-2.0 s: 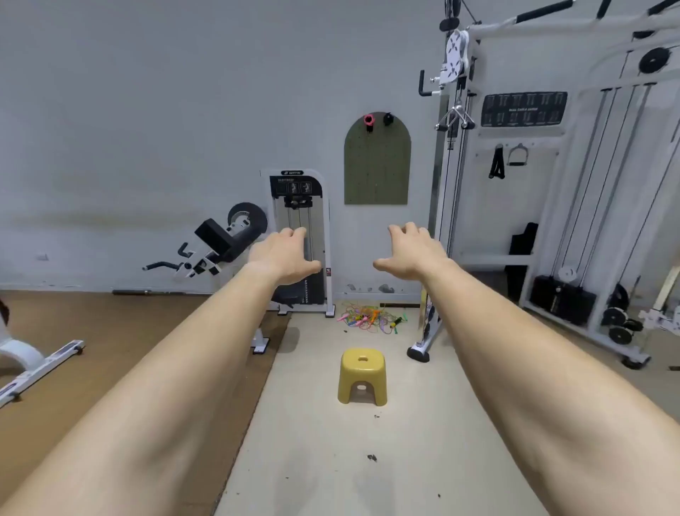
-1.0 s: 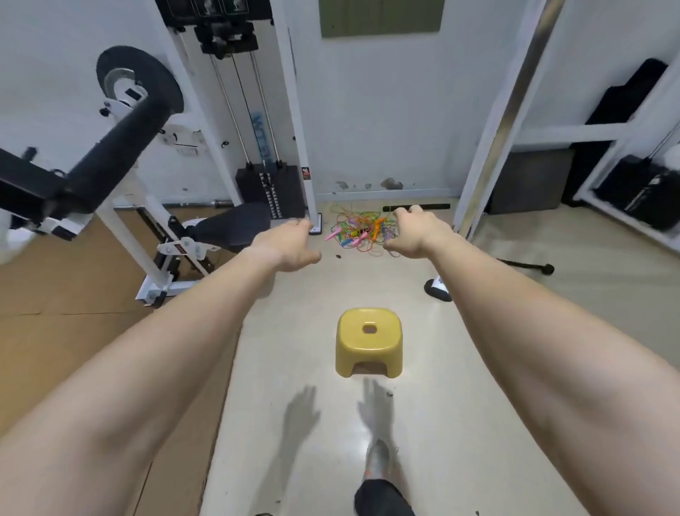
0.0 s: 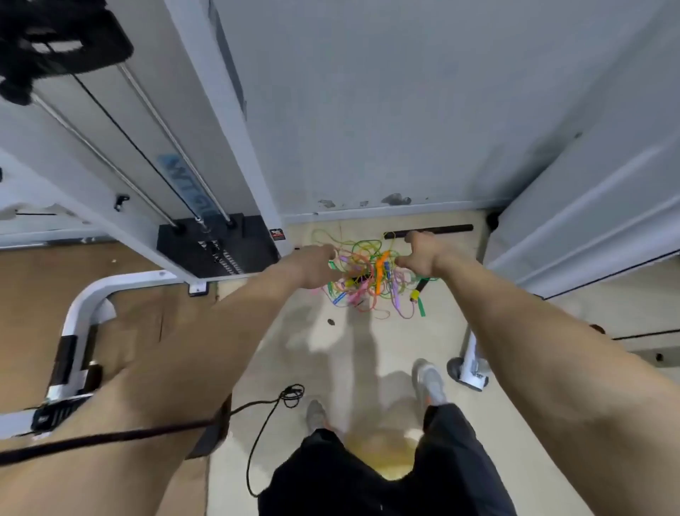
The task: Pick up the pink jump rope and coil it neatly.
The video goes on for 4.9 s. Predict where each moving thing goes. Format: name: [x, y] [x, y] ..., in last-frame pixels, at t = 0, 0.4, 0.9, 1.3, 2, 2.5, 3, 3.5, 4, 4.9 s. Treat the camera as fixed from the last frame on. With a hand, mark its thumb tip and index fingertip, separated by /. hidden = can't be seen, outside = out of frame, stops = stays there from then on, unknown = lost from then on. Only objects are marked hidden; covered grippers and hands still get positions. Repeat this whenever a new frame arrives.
pink jump rope: [358, 284] [358, 284] [349, 277] [349, 282] [353, 281] [353, 285] [345, 290] [342, 283] [345, 298] [335, 311]
left hand: [342, 273]/[332, 254] [347, 256]/[342, 252] [329, 288]/[326, 280] [330, 288]/[326, 289] [356, 294]/[361, 292] [349, 286]/[349, 273] [332, 281]/[330, 290] [325, 285]/[324, 294] [349, 294]/[347, 298] [353, 320]/[348, 307]
right hand: [394, 261]/[409, 242] [377, 244]/[384, 239] [358, 293]/[358, 293] [361, 297]/[359, 299] [355, 297]/[362, 280] [372, 278]/[376, 287] [380, 290]/[378, 294] [359, 293]/[355, 294] [355, 301]/[352, 303] [344, 321]/[349, 284]

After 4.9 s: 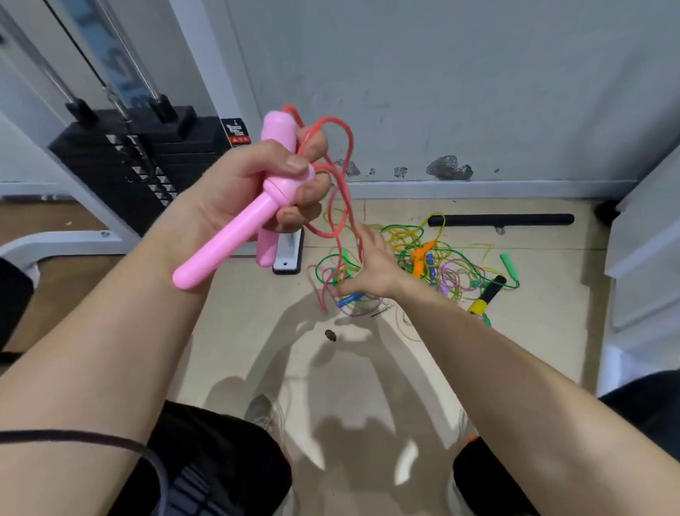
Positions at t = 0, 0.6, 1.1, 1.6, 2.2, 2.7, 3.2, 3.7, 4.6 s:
pink jump rope: [278, 197] [261, 185] [317, 97] [365, 298] [366, 284] [358, 283] [346, 284] [354, 288] [367, 296]
left hand: [306, 175]/[305, 160] [255, 167]/[248, 163] [322, 63]/[309, 43] [386, 280]/[389, 272] [379, 267]/[370, 273] [351, 276]/[353, 264] [346, 276]/[361, 262] [362, 289]/[376, 281] [371, 293]/[373, 289]
right hand: [332, 294]/[352, 224] [433, 81]/[440, 79] outside [394, 283]/[388, 232] [393, 277]/[378, 246] [402, 276]/[406, 265] [422, 274]/[408, 241] [375, 267]/[380, 274] [389, 260]/[390, 272]

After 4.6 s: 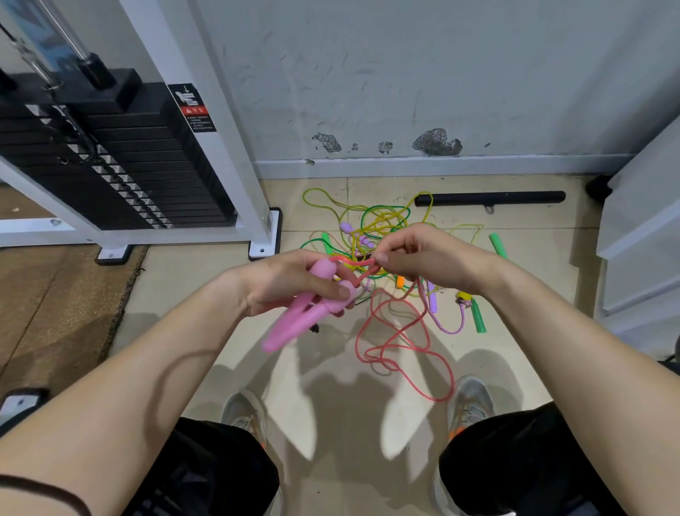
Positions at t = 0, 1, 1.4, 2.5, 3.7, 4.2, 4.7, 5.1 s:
pink jump rope: [345, 301] [359, 321] [361, 322] [351, 298] [359, 304] [349, 301] [350, 253] [360, 259]
left hand: [350, 298]/[353, 291] [372, 274]/[387, 292] [368, 298]/[381, 300] [343, 241]/[363, 239] [350, 267]/[362, 242] [329, 244]/[339, 234] [337, 236]/[321, 227] [325, 238]/[312, 230]
right hand: [370, 258]/[372, 273] [370, 267]/[378, 262] [380, 251]/[385, 247] [355, 263]/[361, 285] [354, 264]/[363, 259] [354, 265]/[348, 269] [346, 280]/[337, 249] [354, 319]/[335, 269]

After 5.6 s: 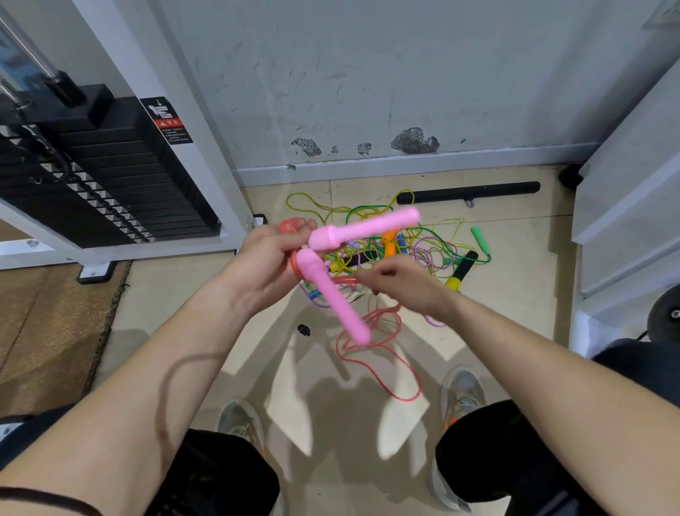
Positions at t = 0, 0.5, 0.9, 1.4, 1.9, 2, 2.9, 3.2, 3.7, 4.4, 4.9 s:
pink jump rope: [340, 266] [343, 293] [345, 289] [339, 291] [340, 274] [339, 262] [331, 245] [334, 241] [332, 235] [354, 313] [343, 260]
left hand: [317, 236]/[311, 226] [317, 261]/[324, 243] [321, 254]/[323, 239] [329, 271]/[327, 255] [315, 256]/[315, 245] [316, 251]/[314, 237] [309, 244]/[293, 241] [310, 238]/[299, 237] [307, 232]/[299, 238] [342, 297]/[342, 275] [326, 250]/[317, 234]
right hand: [353, 276]/[376, 295] [361, 259]/[357, 272] [361, 258]/[348, 259] [378, 245]/[369, 251] [344, 277]/[340, 286] [342, 272]/[338, 283] [348, 254]/[348, 266] [343, 263]/[331, 267] [337, 261]/[332, 266] [366, 294]/[380, 299] [358, 263]/[361, 268]

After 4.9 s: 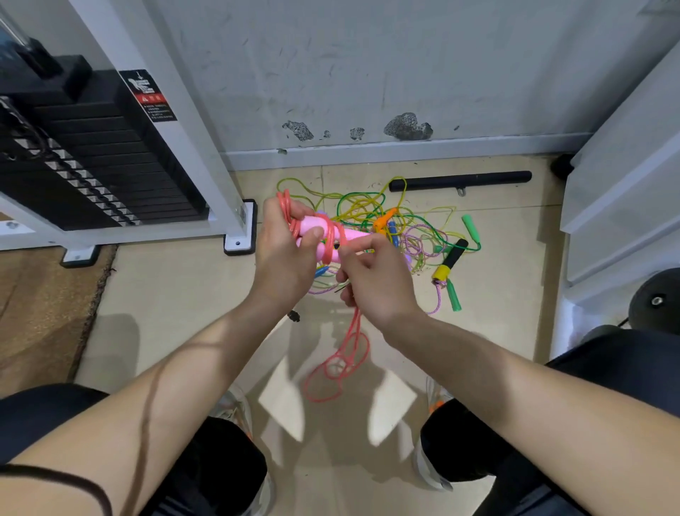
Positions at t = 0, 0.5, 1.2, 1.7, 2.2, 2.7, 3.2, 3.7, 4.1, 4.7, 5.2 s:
pink jump rope: [329, 243] [326, 224] [344, 284] [326, 243] [330, 228] [327, 255] [326, 262] [316, 220] [322, 237] [315, 246] [315, 226]
left hand: [313, 232]/[303, 215] [297, 217]/[285, 214] [326, 260]/[320, 242] [306, 231]/[298, 215] [293, 220]/[276, 217] [306, 229]/[298, 218] [308, 243]/[303, 226] [278, 212]/[260, 209] [290, 223]/[285, 213] [292, 226]/[280, 209] [282, 217]/[265, 212]
right hand: [344, 245]/[348, 251] [334, 239]/[343, 282] [360, 276]/[369, 278] [348, 254]/[352, 247] [341, 241]/[342, 271] [362, 272]/[350, 265] [363, 267]/[355, 262] [341, 241]/[327, 270] [349, 261]/[341, 258] [354, 251]/[354, 264] [352, 231]/[359, 222]

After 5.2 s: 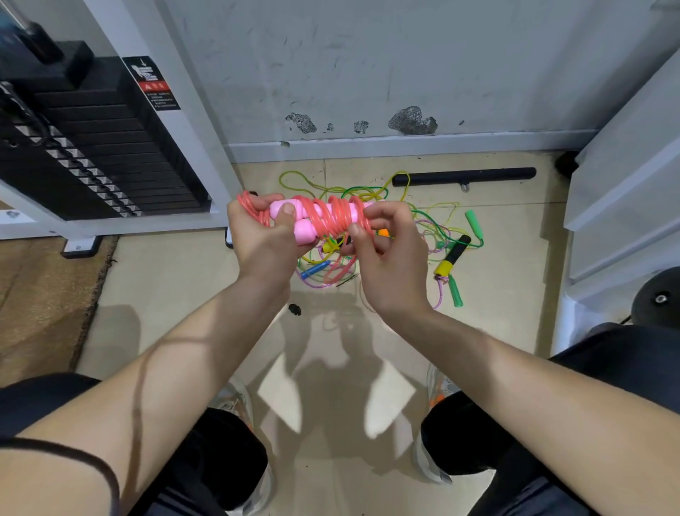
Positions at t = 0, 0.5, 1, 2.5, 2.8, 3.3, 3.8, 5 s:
pink jump rope: [322, 217] [326, 211] [330, 208] [328, 265] [332, 271] [347, 280] [350, 287] [337, 275]
left hand: [287, 208]/[271, 203] [291, 213]/[274, 214] [290, 207]/[283, 199] [305, 251]/[308, 241] [319, 260]/[330, 248] [351, 263]/[355, 262] [357, 286]/[360, 265] [347, 313]/[331, 222]
right hand: [358, 223]/[367, 214] [362, 218]/[359, 219] [358, 215]/[382, 235] [362, 285]/[369, 263] [353, 280]/[364, 262] [370, 287]/[381, 265] [367, 299]/[377, 275] [357, 277]/[343, 268]

